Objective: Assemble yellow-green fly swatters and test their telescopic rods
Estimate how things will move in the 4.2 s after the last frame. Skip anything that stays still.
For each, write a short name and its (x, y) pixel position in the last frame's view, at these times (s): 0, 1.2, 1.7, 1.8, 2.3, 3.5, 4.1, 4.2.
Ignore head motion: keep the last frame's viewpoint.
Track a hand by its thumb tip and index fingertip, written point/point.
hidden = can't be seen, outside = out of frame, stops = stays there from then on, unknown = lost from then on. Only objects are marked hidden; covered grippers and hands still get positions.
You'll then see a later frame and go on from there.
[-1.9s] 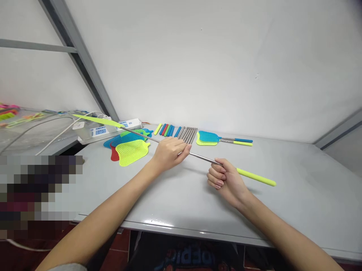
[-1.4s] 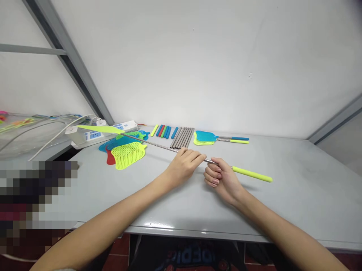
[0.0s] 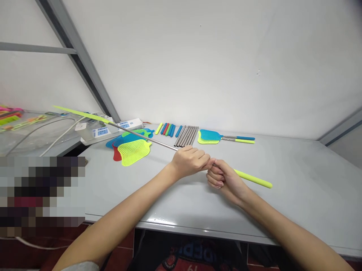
yellow-green telescopic fly swatter: (171, 148) (183, 150) (173, 150) (180, 154) (168, 146) (168, 144) (167, 150) (168, 150)
left hand: (212, 160)/(201, 162) (195, 147)/(187, 153) (206, 151)/(195, 159) (211, 155)/(199, 161) (203, 149)/(191, 159) (175, 132)/(171, 147) (164, 136)/(154, 143) (162, 135)/(152, 142)
right hand: (214, 160)/(224, 174) (220, 156)/(233, 170) (230, 152)/(237, 173) (231, 154)/(238, 174) (217, 157)/(225, 176) (212, 156)/(214, 171) (207, 166)/(218, 182) (209, 165)/(220, 182)

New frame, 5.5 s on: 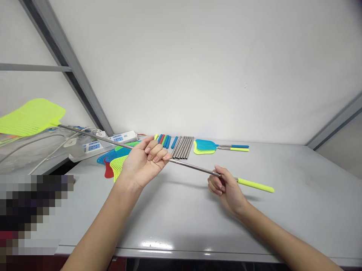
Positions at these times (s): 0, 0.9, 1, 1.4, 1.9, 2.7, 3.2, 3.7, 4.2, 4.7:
yellow-green telescopic fly swatter: (158, 157) (162, 158) (163, 156) (156, 168) (146, 175) (155, 162) (158, 161) (157, 159) (159, 160) (160, 162)
left hand: (155, 139)/(145, 152) (146, 138)/(138, 152) (153, 139)/(147, 153) (180, 153)/(182, 169) (189, 164)/(186, 187) (177, 150)/(168, 170) (170, 147)/(160, 164) (164, 145)/(152, 161) (160, 146)/(148, 159) (167, 146)/(160, 164)
right hand: (216, 167)/(224, 188) (215, 168)/(229, 183) (220, 164)/(232, 179) (214, 166)/(227, 183) (207, 173)/(216, 190) (212, 171)/(225, 185) (216, 169)/(229, 182) (217, 168)/(231, 180) (220, 167)/(235, 178) (226, 161)/(238, 180)

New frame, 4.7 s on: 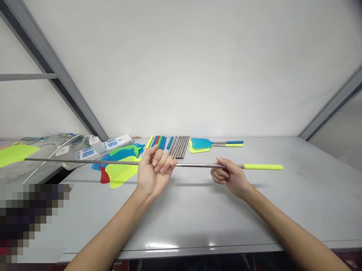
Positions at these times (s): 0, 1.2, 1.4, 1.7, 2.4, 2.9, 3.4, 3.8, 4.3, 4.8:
yellow-green telescopic fly swatter: (152, 164) (149, 167) (143, 164) (141, 166) (150, 165) (167, 172) (167, 161) (193, 157) (220, 171) (215, 167)
left hand: (159, 148)/(152, 166) (163, 151)/(154, 170) (160, 149)/(150, 168) (160, 147)/(149, 169) (176, 155)/(182, 161) (194, 164)/(196, 176) (176, 153)/(180, 154) (173, 152)/(181, 157) (187, 159)/(192, 176) (154, 154)/(166, 159)
right hand: (217, 158)/(230, 176) (212, 169)/(226, 187) (211, 171)/(225, 189) (213, 170)/(226, 186) (225, 154)/(226, 166) (204, 169)/(199, 171) (224, 156)/(221, 158) (217, 159)/(211, 154) (203, 166)/(193, 165) (209, 162)/(198, 162)

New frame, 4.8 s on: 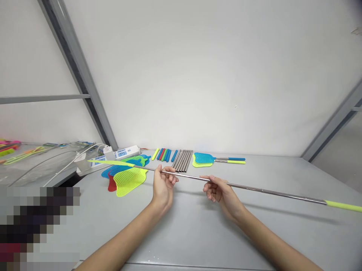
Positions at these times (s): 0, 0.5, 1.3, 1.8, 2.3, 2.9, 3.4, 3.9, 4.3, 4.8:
yellow-green telescopic fly swatter: (218, 182) (220, 182) (234, 188) (241, 188) (240, 185) (242, 186) (246, 192) (245, 200) (234, 193) (224, 183)
left hand: (163, 166)/(172, 171) (156, 164)/(164, 170) (179, 175)/(184, 178) (187, 179)/(193, 181) (179, 173)/(186, 177) (193, 183)/(196, 201) (197, 188)/(203, 211) (200, 193)/(197, 221) (200, 190)/(204, 216) (193, 185)/(192, 205)
right hand: (212, 176)/(201, 176) (215, 175)/(205, 175) (207, 180)/(198, 179) (210, 179)/(200, 182) (212, 177)/(204, 180) (211, 181)/(214, 204) (207, 188)/(208, 213) (204, 192)/(209, 225) (203, 189)/(210, 211) (214, 176)/(222, 192)

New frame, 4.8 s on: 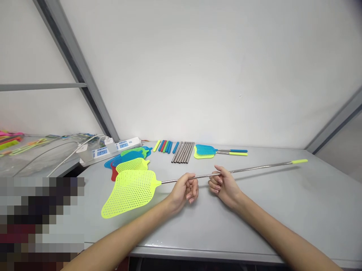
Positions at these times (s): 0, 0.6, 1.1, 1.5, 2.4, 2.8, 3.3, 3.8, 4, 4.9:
yellow-green telescopic fly swatter: (225, 173) (233, 176) (243, 174) (240, 177) (241, 181) (242, 181) (250, 183) (251, 171) (249, 168) (246, 173)
left hand: (194, 175)/(193, 194) (179, 164)/(182, 175) (191, 170)/(188, 186) (195, 175)/(196, 194) (202, 178)/(207, 201) (198, 174)/(199, 187) (178, 165)/(185, 173) (173, 165)/(182, 172) (171, 165)/(178, 170) (173, 176)/(177, 179)
right hand: (216, 166)/(224, 182) (215, 169)/(223, 182) (221, 167)/(223, 183) (216, 170)/(217, 186) (208, 175)/(207, 195) (207, 173)/(205, 192) (210, 170)/(209, 188) (217, 164)/(217, 180) (223, 160)/(223, 178) (219, 168)/(222, 185)

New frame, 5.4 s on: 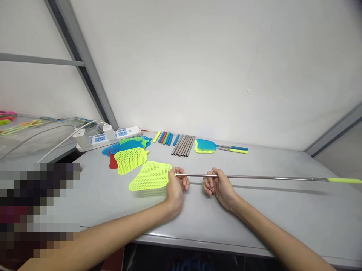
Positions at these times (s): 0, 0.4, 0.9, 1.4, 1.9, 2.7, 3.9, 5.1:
yellow-green telescopic fly swatter: (246, 177) (247, 175) (250, 183) (244, 178) (252, 182) (250, 182) (249, 184) (240, 187)
left hand: (178, 168)/(183, 173) (179, 167)/(187, 174) (192, 169)/(198, 177) (182, 159)/(194, 170) (172, 158)/(185, 164) (176, 160)/(186, 165) (177, 158)/(185, 165) (178, 165)/(194, 175)
right hand: (213, 168)/(215, 185) (213, 167)/(213, 183) (208, 171)/(203, 188) (210, 168)/(206, 182) (212, 168)/(208, 181) (210, 169)/(207, 181) (209, 169)/(208, 185) (205, 175)/(204, 191)

